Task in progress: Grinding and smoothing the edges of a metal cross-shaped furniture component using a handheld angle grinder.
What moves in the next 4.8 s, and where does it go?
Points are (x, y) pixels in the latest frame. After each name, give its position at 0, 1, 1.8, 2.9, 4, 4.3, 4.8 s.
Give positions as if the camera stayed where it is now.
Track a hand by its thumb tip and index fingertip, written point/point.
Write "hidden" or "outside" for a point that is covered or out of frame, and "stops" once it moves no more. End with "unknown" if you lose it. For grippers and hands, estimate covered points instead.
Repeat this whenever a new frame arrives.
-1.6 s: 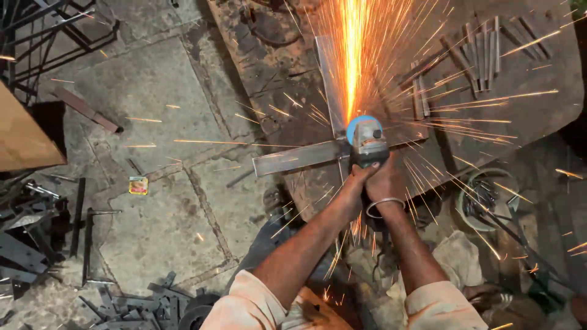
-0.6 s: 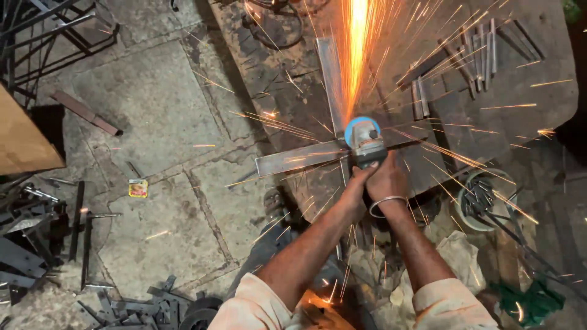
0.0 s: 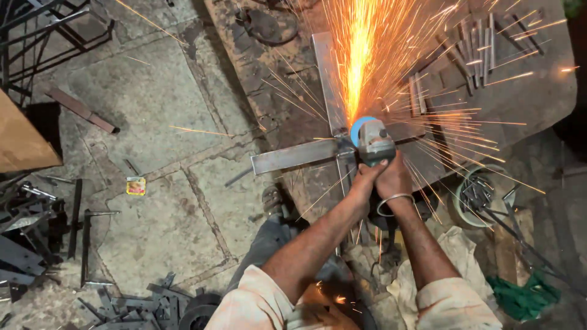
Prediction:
angle grinder with blue disc: (376, 146) (370, 145) (371, 148) (362, 148) (364, 149) (364, 147) (358, 152)
left hand: (383, 164)/(384, 166) (376, 162)/(383, 163) (375, 165)/(386, 167) (369, 162)/(380, 164) stops
right hand: (360, 168)/(388, 155) (356, 167)/(390, 154) (357, 169)/(391, 157) (350, 170)/(383, 157) (350, 170)/(385, 165) (353, 169)/(386, 164) (345, 171)/(378, 165)

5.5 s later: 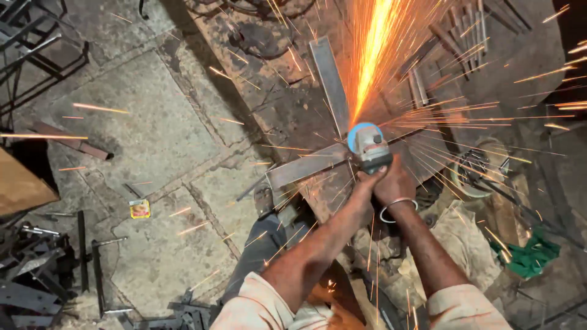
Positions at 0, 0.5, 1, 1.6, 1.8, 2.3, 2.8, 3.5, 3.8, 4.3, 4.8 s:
angle grinder with blue disc: (372, 152) (374, 149) (371, 149) (377, 145) (370, 150) (376, 145) (373, 147) (374, 144) (373, 150) (379, 155) (387, 158)
left hand: (382, 168)/(388, 167) (382, 168)/(386, 164) (381, 168)/(387, 164) (383, 165)/(390, 164) (382, 167)/(392, 168) (383, 164)/(393, 164) (382, 165)/(389, 162) (384, 160)/(390, 158) (389, 164)/(393, 162) (390, 168)/(397, 167) (397, 172)/(398, 171)
right hand: (360, 173)/(391, 161) (360, 170)/(392, 156) (359, 171)/(392, 158) (364, 168)/(395, 152) (362, 170)/(393, 154) (363, 167)/(396, 152) (365, 168)/(395, 151) (363, 167)/(396, 150) (365, 169)/(397, 155) (368, 176)/(400, 162) (371, 178)/(400, 162)

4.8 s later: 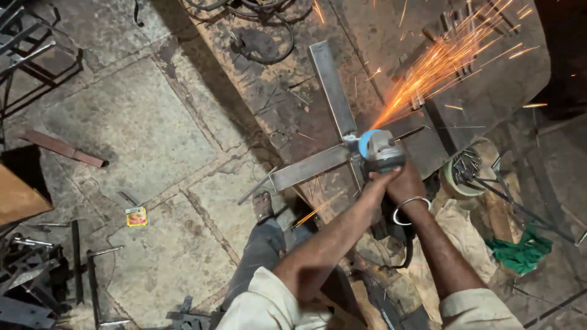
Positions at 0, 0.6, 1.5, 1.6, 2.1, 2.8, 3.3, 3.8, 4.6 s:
angle grinder with blue disc: (383, 156) (369, 157) (367, 149) (377, 142) (368, 142) (373, 160) (380, 149) (390, 179) (380, 146)
left hand: (395, 168)/(395, 168) (388, 173)/(390, 172) (387, 159)/(390, 158) (389, 157)/(392, 156) (384, 161)/(383, 160) (388, 171)/(386, 169) (393, 162)/(390, 162) (407, 192)/(404, 188) (389, 166)/(386, 163)
right hand: (369, 176)/(397, 159) (365, 177)/(389, 162) (363, 167)/(390, 150) (366, 165)/(392, 151) (361, 164)/(381, 145) (365, 179)/(373, 164) (369, 168)/(379, 153) (379, 198)/(397, 176) (364, 169)/(390, 154)

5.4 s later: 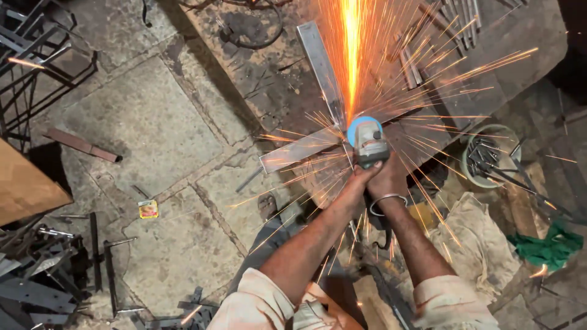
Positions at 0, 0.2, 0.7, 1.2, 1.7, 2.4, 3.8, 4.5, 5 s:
left hand: (379, 163)/(379, 162) (378, 162)/(382, 163) (380, 162)/(383, 160) (381, 161)/(382, 157) (385, 159)/(390, 158) (378, 166)/(378, 170) (378, 164)/(380, 162) (371, 167)/(374, 161) (381, 163)/(381, 163)

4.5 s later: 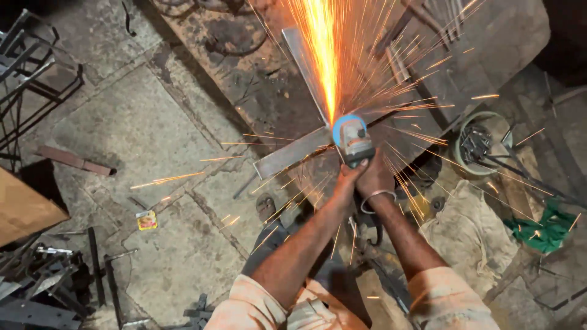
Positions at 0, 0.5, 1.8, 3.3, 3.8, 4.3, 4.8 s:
angle grinder with blue disc: (356, 145) (368, 143) (362, 138) (362, 140) (366, 163) (366, 169) (372, 157)
left hand: (364, 165)/(367, 158) (374, 161)/(375, 160) (372, 156)/(377, 154) (373, 156)/(379, 155) (383, 177)/(383, 174) (380, 176)/(383, 175) (386, 172)/(389, 173)
right hand: (342, 169)/(374, 154) (351, 164)/(382, 150) (350, 163)/(385, 147) (352, 164)/(387, 144) (357, 182)/(382, 164) (358, 188)/(367, 169) (363, 183)/(376, 170)

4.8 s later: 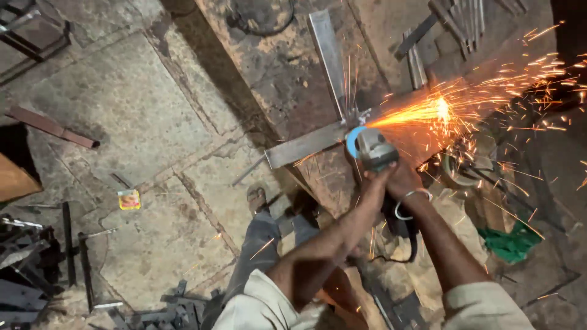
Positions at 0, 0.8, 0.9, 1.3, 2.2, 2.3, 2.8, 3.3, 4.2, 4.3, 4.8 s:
angle grinder with blue disc: (377, 154) (382, 163) (383, 159) (377, 159) (389, 153) (387, 145) (372, 134) (367, 136) (362, 134) (366, 125) (368, 122)
left hand: (392, 169)/(392, 170) (398, 175)/(395, 173) (398, 175)/(395, 174) (394, 172)/(388, 168) (400, 172)/(399, 174) (399, 164)/(398, 166) (384, 151)/(391, 150) (383, 151)/(386, 149) (388, 147)/(382, 143) (387, 143)/(379, 140) (386, 142)/(385, 138)
right hand: (367, 179)/(380, 167) (373, 180)/(379, 171) (374, 180)/(381, 174) (371, 177)/(376, 167) (376, 178)/(402, 168) (373, 169)/(404, 162) (366, 159)/(396, 145) (366, 160)/(396, 140) (364, 157)/(389, 124) (363, 156)/(385, 122) (364, 150)/(387, 122)

